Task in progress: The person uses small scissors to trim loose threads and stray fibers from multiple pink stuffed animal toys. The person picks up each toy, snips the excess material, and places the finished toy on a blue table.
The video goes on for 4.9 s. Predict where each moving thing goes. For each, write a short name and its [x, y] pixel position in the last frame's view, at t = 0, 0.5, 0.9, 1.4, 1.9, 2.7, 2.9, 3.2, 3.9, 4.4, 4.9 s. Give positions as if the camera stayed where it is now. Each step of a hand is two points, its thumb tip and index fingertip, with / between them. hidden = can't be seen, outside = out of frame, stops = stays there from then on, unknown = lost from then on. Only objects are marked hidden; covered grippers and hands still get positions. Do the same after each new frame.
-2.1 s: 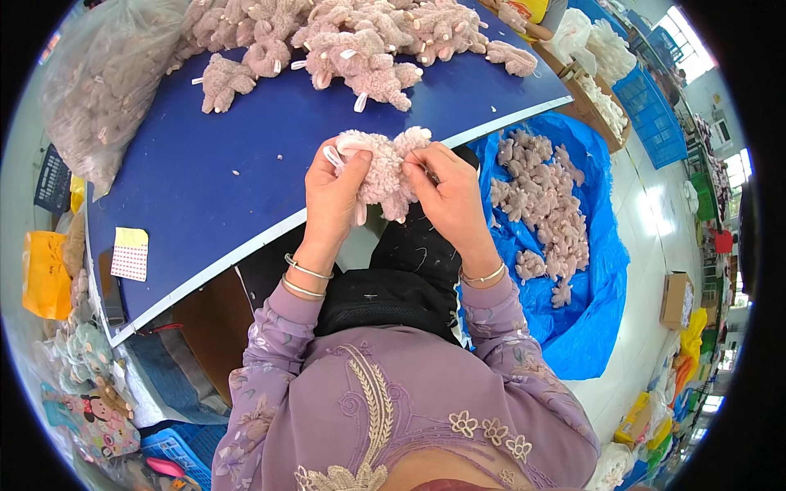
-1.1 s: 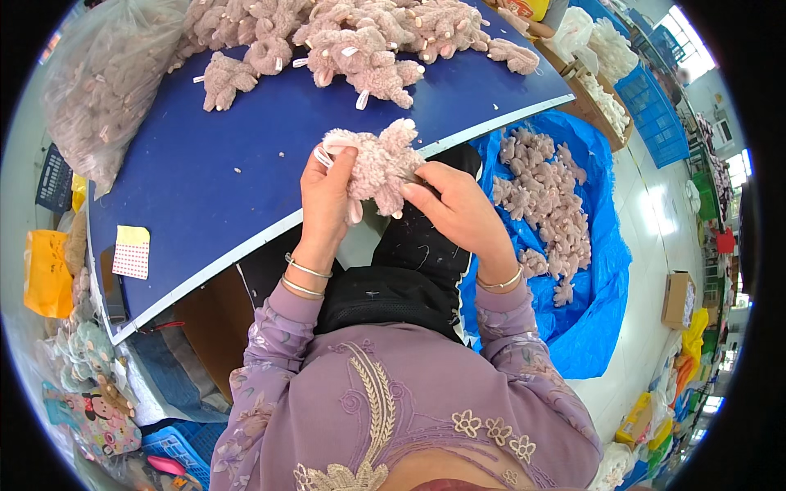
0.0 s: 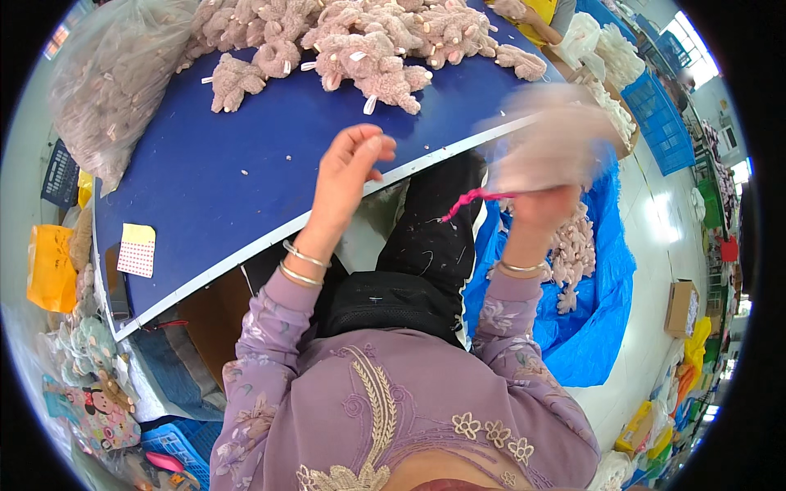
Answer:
pink plush bunny: [553, 129] [595, 263] [595, 263] hidden hidden hidden hidden hidden hidden hidden hidden
pink plush bunny: [395, 85] [398, 120] [407, 159] [387, 171] [380, 173] [373, 179] [372, 178] [374, 184] [386, 189] [379, 187] [366, 183]
small scissors with pink cord: [458, 158] [485, 143] [466, 146] [426, 180] [417, 187] [404, 179] [409, 176] [400, 177] [483, 133] [478, 134] [439, 180]
left hand: [373, 140]/[380, 134] [383, 124]/[385, 105] [399, 171]/[383, 157] [392, 184]/[378, 172] [377, 183]/[358, 178] [380, 188]/[359, 185] [377, 188]/[356, 186] [382, 191]/[363, 190] [385, 196]/[363, 195] [372, 192]/[351, 191] [348, 181]/[334, 179]
right hand: [577, 142]/[542, 118] [474, 133]/[458, 133] [443, 148]/[435, 141] [403, 181]/[409, 173] [424, 196]/[426, 200] [403, 184]/[405, 200] [406, 182]/[411, 198] [398, 182]/[405, 197] [462, 119]/[462, 128] [452, 125]/[457, 134] [416, 183]/[421, 180]

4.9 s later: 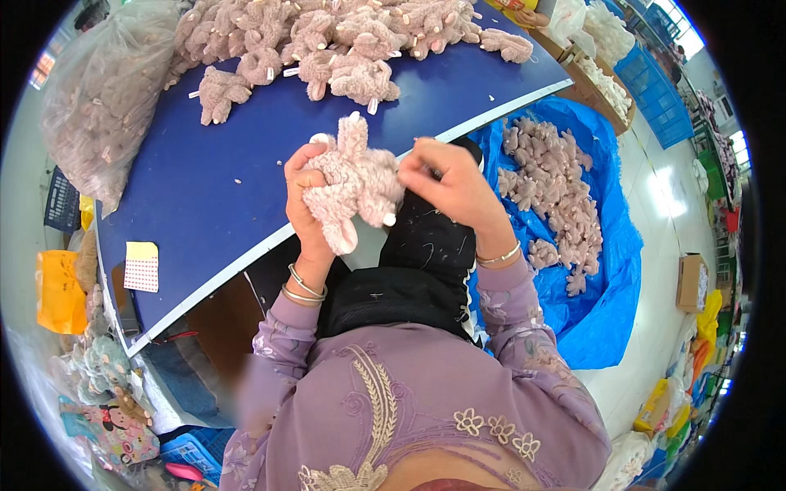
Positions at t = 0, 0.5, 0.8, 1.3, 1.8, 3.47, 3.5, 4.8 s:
pink plush bunny: [354, 182] [339, 176] [345, 189] [340, 180] [336, 185] [337, 171] [337, 171] [367, 190]
small scissors with pink cord: [430, 172] [471, 142] [426, 169] [454, 141] [433, 151] [378, 170] [378, 169] [408, 167]
left hand: [338, 181]/[325, 181] [346, 188]/[312, 173] [334, 181]/[326, 167] [312, 171]/[321, 155] [310, 170]/[318, 152] [311, 173]/[318, 152] [311, 173]/[317, 152] [340, 174]/[349, 158]
right hand: [406, 177]/[411, 173] [444, 141]/[447, 143] [407, 183]/[404, 186] [436, 142]/[429, 162] [413, 157]/[403, 177] [380, 180]/[396, 193] [381, 181]/[397, 193] [388, 186]/[387, 166]

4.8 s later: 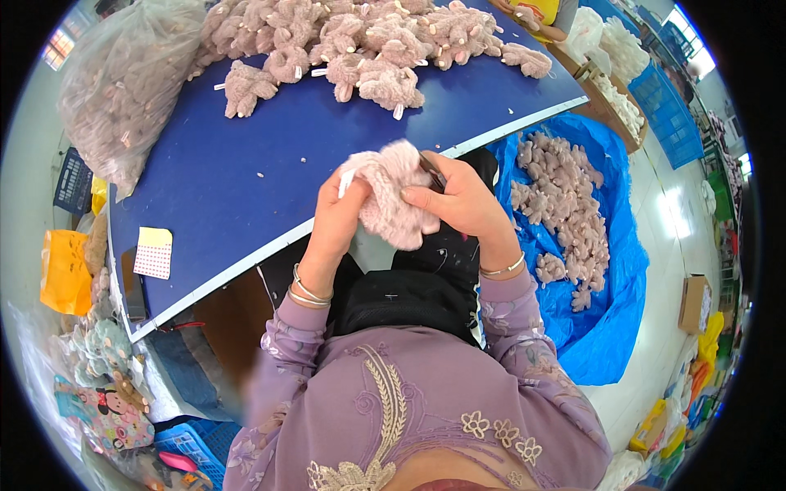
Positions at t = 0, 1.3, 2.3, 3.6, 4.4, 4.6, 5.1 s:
pink plush bunny: [391, 191] [574, 293] stops
pink plush bunny: [391, 85] [376, 177] [366, 165] [382, 163] [357, 160] stops
small scissors with pink cord: [431, 172] [441, 156] [449, 154] [440, 162] [434, 178] [435, 174] [456, 157]
left hand: [364, 175]/[373, 160] [350, 155]/[366, 151] [348, 146]/[357, 140] [337, 147]/[356, 138] [316, 150]/[336, 132] [317, 151]/[338, 134] [317, 155]/[331, 135]
right hand: [411, 188]/[411, 170] [411, 168]/[408, 160] [419, 159]/[416, 153] [425, 176]/[422, 173] [407, 189]/[400, 159] [408, 178]/[407, 154] [431, 163]/[432, 165]

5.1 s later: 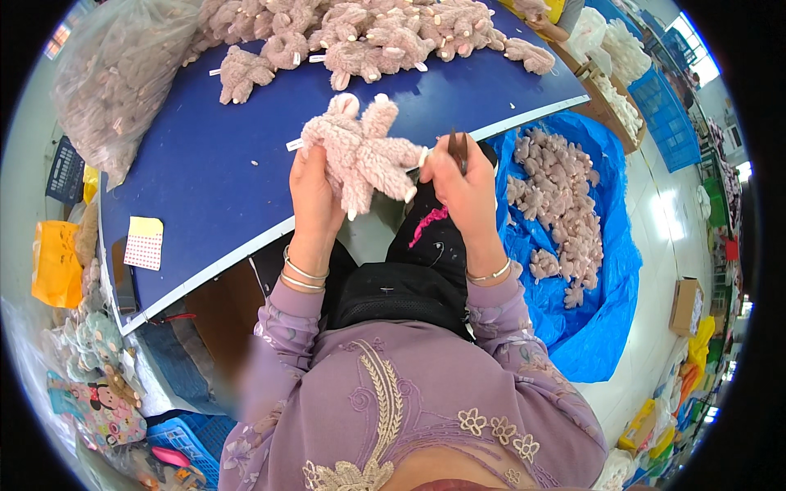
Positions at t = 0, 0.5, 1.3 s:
pink plush bunny: [357, 150] [327, 138] [677, 176]
small scissors with pink cord: [458, 150] [444, 171] [495, 144]
left hand: [314, 143]/[328, 123] [295, 140]/[303, 120] [361, 79]/[356, 57]
right hand: [432, 154]/[433, 157] [424, 171]/[421, 179] [492, 134]/[467, 133]

